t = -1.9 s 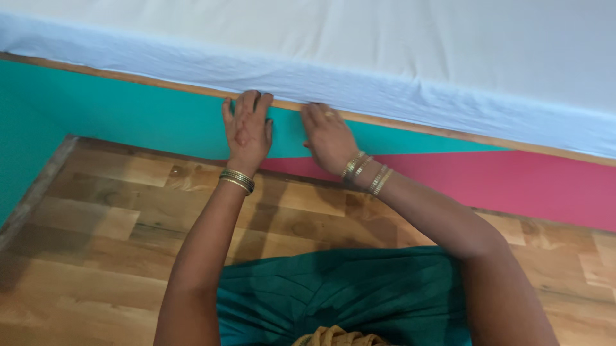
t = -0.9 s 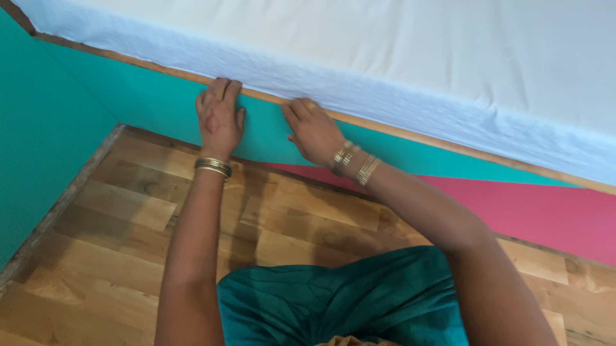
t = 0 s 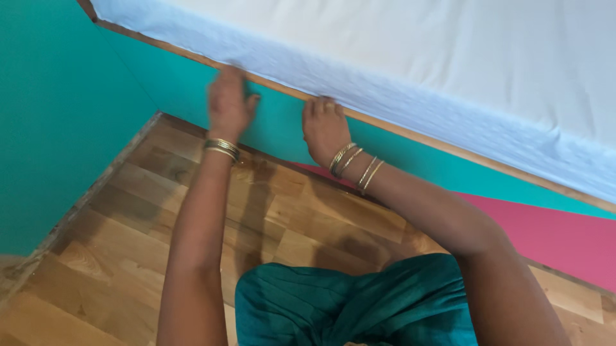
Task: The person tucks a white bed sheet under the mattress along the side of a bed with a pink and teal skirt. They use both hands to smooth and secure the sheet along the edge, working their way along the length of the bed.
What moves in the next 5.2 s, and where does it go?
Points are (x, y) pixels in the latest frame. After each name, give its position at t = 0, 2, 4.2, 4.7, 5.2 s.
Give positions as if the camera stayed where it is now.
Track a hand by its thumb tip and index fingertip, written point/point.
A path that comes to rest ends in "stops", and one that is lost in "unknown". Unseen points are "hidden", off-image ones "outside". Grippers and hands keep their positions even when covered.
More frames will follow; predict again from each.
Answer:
white bed sheet: (385, 60) (398, 28) (392, 50) (391, 44) (371, 39)
left hand: (253, 97)/(243, 68) (324, 33)/(320, 11) unknown

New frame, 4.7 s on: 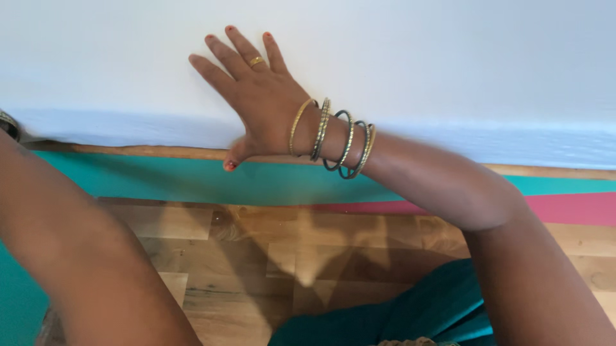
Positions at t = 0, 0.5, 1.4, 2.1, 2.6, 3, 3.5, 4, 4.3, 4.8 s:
white bed sheet: (356, 67) (327, 70) (343, 70) (329, 67) (327, 57) (348, 70) (324, 74) (298, 62) (273, 65) (268, 74)
right hand: (235, 172)/(194, 55) (229, 171)/(191, 61) (233, 163)/(200, 57) (230, 155)/(199, 58) (230, 156)/(200, 65) (211, 141)/(196, 62) (197, 196)/(161, 160) (153, 157)/(144, 141) (108, 168)/(64, 145) (28, 146)/(15, 127)

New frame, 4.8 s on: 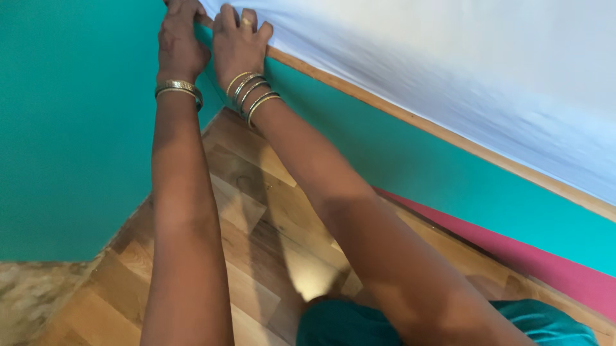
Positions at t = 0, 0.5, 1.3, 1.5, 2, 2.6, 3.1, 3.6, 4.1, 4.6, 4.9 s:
white bed sheet: (452, 60) (448, 67) (460, 69) (478, 66) (534, 84) (563, 111) outside outside outside outside outside
left hand: (195, 33)/(198, 12) (197, 22)/(191, 17) (236, 28)/(236, 23) (222, 40)/(227, 26) (281, 71)/(294, 61) (311, 100)/(313, 69) (448, 165)/(467, 147) (480, 202)/(491, 163) outside outside outside
right hand: (226, 39)/(225, 20) (216, 32)/(213, 16) (259, 74)/(258, 52) (259, 80)/(240, 42) (367, 135)/(364, 94) (405, 170)/(409, 122) (509, 210)/(528, 168) outside outside outside outside

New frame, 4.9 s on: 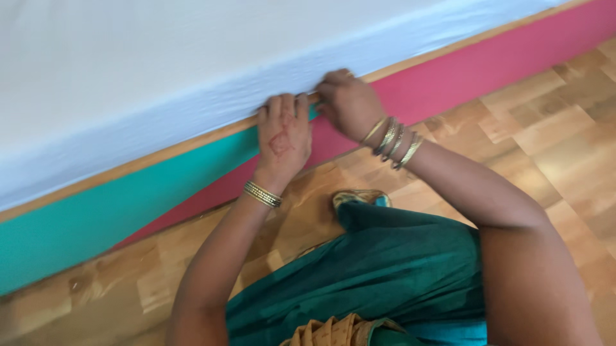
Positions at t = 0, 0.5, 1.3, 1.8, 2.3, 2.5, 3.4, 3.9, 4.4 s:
white bed sheet: (207, 62) (221, 53) (244, 55) (230, 57) (207, 57) (187, 59) (169, 65) (168, 60) (166, 73)
left hand: (307, 126)/(302, 98) (307, 117)/(306, 91) (362, 95)/(360, 72) (296, 128)/(291, 102) (292, 139)/(292, 101) (248, 165)/(234, 126) (185, 183)/(157, 153) (132, 186)/(107, 182) (124, 208)/(85, 188)
right hand: (321, 111)/(318, 95) (332, 124)/(321, 88) (384, 90)/(386, 63) (318, 111)/(321, 95) (311, 111)/(316, 85) (256, 156)/(246, 121) (221, 157)/(216, 125) (184, 191)/(157, 153) (174, 181)/(156, 150)

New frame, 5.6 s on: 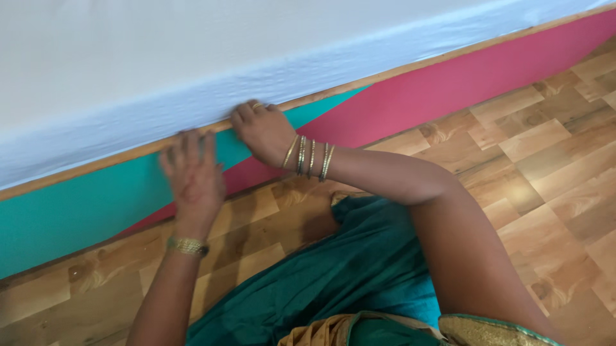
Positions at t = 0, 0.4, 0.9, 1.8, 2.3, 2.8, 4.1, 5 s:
white bed sheet: (217, 62) (213, 49) (226, 48) (231, 34) (253, 30) (233, 29) (237, 39) (203, 56)
left hand: (218, 164)/(203, 133) (235, 128)/(230, 111) (251, 150)/(236, 115) (288, 128)/(289, 99) (348, 101)/(353, 78) (336, 108)/(346, 81) (301, 126)/(296, 92) (227, 142)/(214, 117)
right hand: (241, 138)/(236, 119) (250, 126)/(246, 107) (310, 120)/(307, 98) (340, 113)/(338, 81) (359, 90)/(356, 78) (372, 107)/(364, 73) (318, 111)/(311, 87) (237, 144)/(222, 123)

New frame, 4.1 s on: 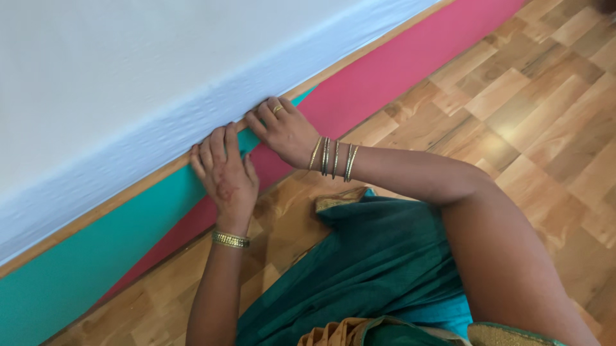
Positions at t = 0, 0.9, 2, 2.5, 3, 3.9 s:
white bed sheet: (154, 82) (119, 110) (112, 123) (99, 119) (118, 103) (179, 86)
left hand: (252, 153)/(235, 121) (175, 193)/(150, 171) (88, 250)/(49, 253) (80, 253)/(48, 251) (173, 219)/(121, 196) (225, 169)/(205, 137)
right hand: (267, 132)/(253, 110) (188, 191)/(164, 173) (135, 227)/(114, 206) (92, 236)/(74, 218) (195, 186)/(167, 170) (264, 145)/(236, 122)

